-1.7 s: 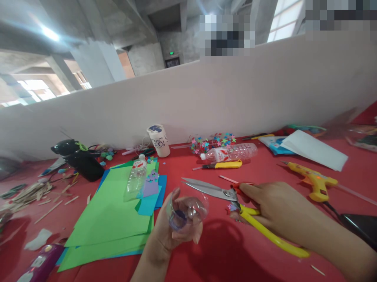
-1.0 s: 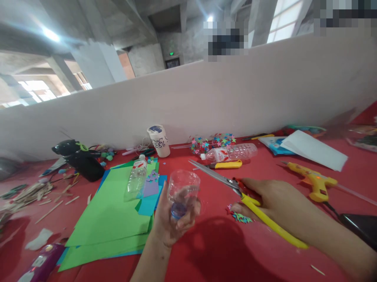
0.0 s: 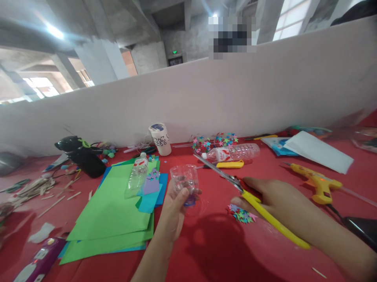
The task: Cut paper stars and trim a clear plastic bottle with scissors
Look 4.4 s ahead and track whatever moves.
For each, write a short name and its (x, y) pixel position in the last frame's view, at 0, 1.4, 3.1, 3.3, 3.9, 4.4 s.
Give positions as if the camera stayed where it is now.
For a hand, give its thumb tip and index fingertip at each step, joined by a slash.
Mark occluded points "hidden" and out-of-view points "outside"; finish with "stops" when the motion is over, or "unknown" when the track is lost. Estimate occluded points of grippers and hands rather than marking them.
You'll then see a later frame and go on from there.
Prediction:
large yellow-handled scissors: (244, 193) (239, 191) (241, 198) stops
cut clear plastic bottle top with blue neck: (185, 183) (202, 198) (189, 201) stops
left hand: (189, 186)/(185, 178) (194, 202)/(206, 188) (178, 209)/(194, 184) (175, 208)/(193, 185) (170, 207)/(193, 188) (171, 208)/(192, 186)
right hand: (230, 192)/(252, 200) (219, 196)/(238, 206) (242, 201)/(251, 203) (241, 199)/(254, 205) (242, 200)/(257, 205) (239, 206)/(248, 204)

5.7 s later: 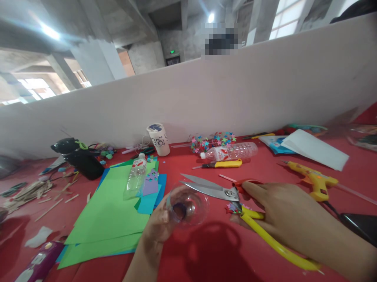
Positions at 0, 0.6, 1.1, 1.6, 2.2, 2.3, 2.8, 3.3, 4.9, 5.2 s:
large yellow-handled scissors: (239, 201) (239, 202) (245, 196) (246, 190) (243, 192) (243, 192) (239, 191) (256, 179) (263, 184) (249, 180)
cut clear plastic bottle top with blue neck: (187, 207) (186, 208) (185, 202) (180, 187) (176, 179) (175, 179) (171, 178) (173, 140) (185, 181) (186, 201)
left hand: (170, 215)/(189, 189) (168, 216)/(193, 191) (167, 206)/(191, 187) (173, 191)/(183, 174) (181, 189)/(177, 170) (181, 183)/(174, 174) (182, 182)/(164, 173) (185, 146)/(164, 143) (191, 194)/(188, 171) (186, 199)/(190, 196)
right hand: (246, 203)/(249, 205) (245, 199)/(250, 203) (233, 197)/(250, 200) (234, 190)/(254, 198) (236, 193)/(252, 201) (235, 192)/(254, 202) (227, 190)/(244, 196) (248, 177)/(261, 191) (246, 186)/(265, 190) unknown

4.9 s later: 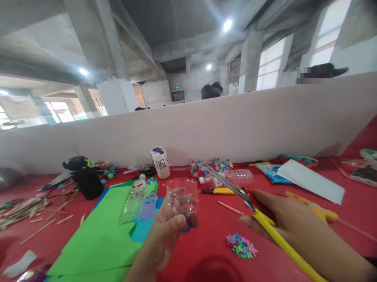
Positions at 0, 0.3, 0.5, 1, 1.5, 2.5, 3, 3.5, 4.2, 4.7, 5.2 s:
large yellow-handled scissors: (254, 211) (242, 206) (234, 204) (230, 210) (231, 214) (234, 226) (233, 227) (232, 226) (233, 228) (236, 226) (238, 223)
cut clear plastic bottle top with blue neck: (183, 203) (184, 225) (192, 228) (200, 238) (199, 241) (183, 230) (184, 231) (183, 232) (184, 235) stops
left hand: (187, 214)/(186, 193) (183, 222)/(187, 221) (196, 231)/(193, 226) (216, 254)/(194, 226) (211, 253)/(191, 220) (192, 253)/(180, 211) (193, 253)/(180, 211) (191, 259)/(180, 213) (191, 268)/(183, 214) (190, 271)/(185, 217) (184, 273)/(185, 221)

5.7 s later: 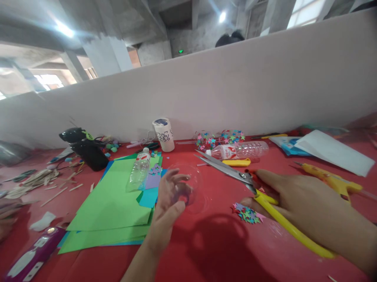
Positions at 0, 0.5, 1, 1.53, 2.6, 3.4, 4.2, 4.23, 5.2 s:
large yellow-handled scissors: (255, 190) (244, 195) (243, 197) (243, 196) (252, 193) (249, 190) (249, 192) (249, 191) (259, 190)
cut clear plastic bottle top with blue neck: (186, 186) (185, 194) (189, 196) (189, 196) (185, 195) (188, 193) (175, 189) (175, 189) (182, 192)
left hand: (185, 202)/(176, 173) (196, 202)/(178, 174) (201, 216)/(184, 178) (200, 217)/(184, 177) (184, 213)/(189, 181) (186, 210)/(189, 181) (163, 182)/(188, 185) (162, 181)/(189, 184) (169, 182)/(190, 186)
right hand: (248, 191)/(261, 194) (243, 196)/(251, 196) (237, 193)/(256, 200) (239, 193)/(256, 200) (245, 189)/(257, 195) (246, 194)/(260, 201) (244, 192)/(256, 199) (244, 192)/(256, 199) (236, 195)/(253, 206)

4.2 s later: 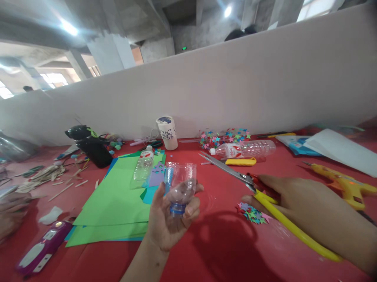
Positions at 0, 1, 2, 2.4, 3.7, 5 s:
large yellow-handled scissors: (256, 191) (267, 190) (252, 180) hidden (317, 214) (277, 233)
cut clear plastic bottle top with blue neck: (180, 187) (187, 191) (206, 197) hidden (271, 237) outside
left hand: (167, 179)/(194, 183) (174, 180)/(196, 184) (212, 212)/(198, 181) (208, 203)/(201, 178) (204, 259)/(214, 245) outside/(236, 252)
right hand: (251, 192)/(263, 199) (243, 194)/(260, 206) (237, 181)/(243, 205) unknown

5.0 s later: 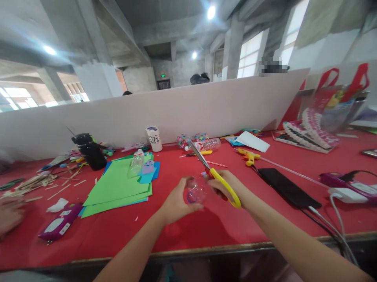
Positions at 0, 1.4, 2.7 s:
cut clear plastic bottle top with blue neck: (196, 192) (191, 171) (185, 168)
left hand: (202, 207)/(194, 179) (195, 173)/(193, 165) (187, 173)/(181, 163)
right hand: (201, 180)/(201, 178) (202, 170)/(208, 181) (203, 177)/(206, 189)

